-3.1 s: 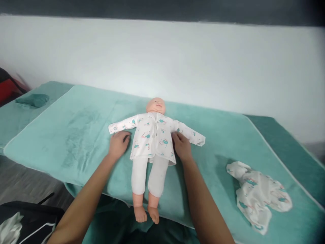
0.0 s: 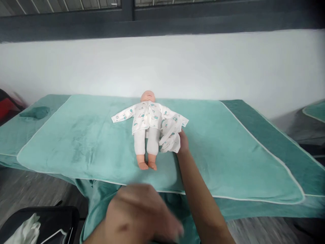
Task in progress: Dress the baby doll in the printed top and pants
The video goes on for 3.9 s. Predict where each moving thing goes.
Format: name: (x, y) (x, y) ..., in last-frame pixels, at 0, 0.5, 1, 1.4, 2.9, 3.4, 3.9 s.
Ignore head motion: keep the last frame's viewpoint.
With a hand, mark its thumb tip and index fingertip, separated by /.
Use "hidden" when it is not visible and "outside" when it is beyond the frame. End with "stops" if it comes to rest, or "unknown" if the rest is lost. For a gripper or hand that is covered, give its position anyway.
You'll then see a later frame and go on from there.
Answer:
white printed baby pants: hidden (170, 145) (172, 159) (172, 157) (167, 148) (169, 151) (174, 151)

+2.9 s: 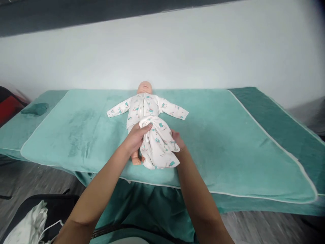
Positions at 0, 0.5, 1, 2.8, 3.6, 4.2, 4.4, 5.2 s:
white printed baby pants: (158, 144) (160, 146) (164, 146) (148, 164) (144, 145) (138, 147) (136, 147) (141, 142)
left hand: (154, 125)/(156, 123) (158, 141)/(158, 134) (164, 155)/(165, 147) (146, 164)/(152, 149) (140, 127)/(145, 122) (131, 137)/(131, 131) (132, 133)/(130, 129) (141, 124)/(136, 125)
right hand: (163, 131)/(158, 131) (166, 127)/(163, 127) (163, 133)/(161, 133) (157, 153)/(155, 147) (158, 129)/(158, 128) (159, 136)/(154, 126) (139, 130)/(139, 126) (142, 124)/(142, 120)

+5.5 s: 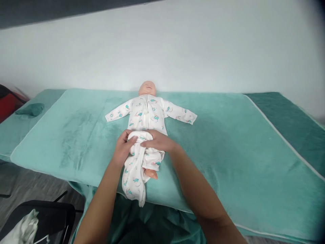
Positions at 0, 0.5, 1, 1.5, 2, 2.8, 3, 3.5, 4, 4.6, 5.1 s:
white printed baby pants: (140, 162) (144, 161) (142, 159) (139, 158) (141, 176) (139, 175) (139, 175) (133, 166) (134, 162) stops
left hand: (138, 136)/(134, 138) (143, 150)/(141, 139) (136, 139)/(137, 136) (134, 135)/(134, 135) (135, 176)/(136, 169) (128, 176)/(130, 177) (128, 173)/(132, 170) (121, 151)/(123, 152) (123, 149)/(121, 150) (125, 164)/(126, 173) (125, 163)/(125, 169)
right hand: (140, 144)/(137, 142) (144, 131)/(144, 131) (141, 143)/(139, 137) (140, 155)/(132, 142) (141, 157)/(140, 155) (137, 159)/(139, 156) (137, 158)/(139, 156) (135, 163)/(137, 154) unknown

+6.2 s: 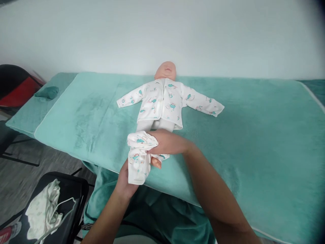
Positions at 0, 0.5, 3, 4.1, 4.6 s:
left hand: (138, 154)/(142, 153) (140, 153)/(149, 152) (140, 153)/(144, 162) (140, 151)/(150, 150) (139, 150)/(151, 154)
right hand: (146, 151)/(143, 146) (145, 145)/(140, 136) unknown

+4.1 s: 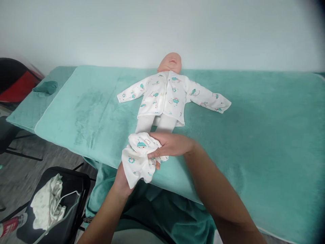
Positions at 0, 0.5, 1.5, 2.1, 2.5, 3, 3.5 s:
white printed baby pants: (140, 157) (138, 157) (137, 153) (138, 151) (135, 162) (140, 161) (139, 152)
right hand: (147, 159)/(141, 152) (142, 145)/(140, 146) (142, 149)/(137, 140) (142, 161)/(141, 149) (150, 157)/(146, 155) (145, 153)/(145, 153) (145, 146)/(147, 143)

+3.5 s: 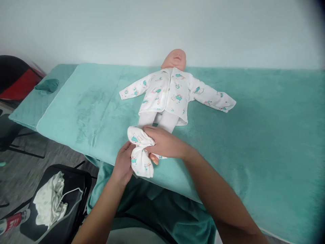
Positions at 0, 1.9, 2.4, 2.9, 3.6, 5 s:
white printed baby pants: (141, 151) (136, 148) (133, 152) (140, 146) (140, 141) (144, 138)
right hand: (147, 145)/(150, 142) (142, 163)/(137, 140) (145, 160)/(139, 148) (146, 138)/(140, 133) (153, 134)/(143, 131) (150, 136)/(142, 128)

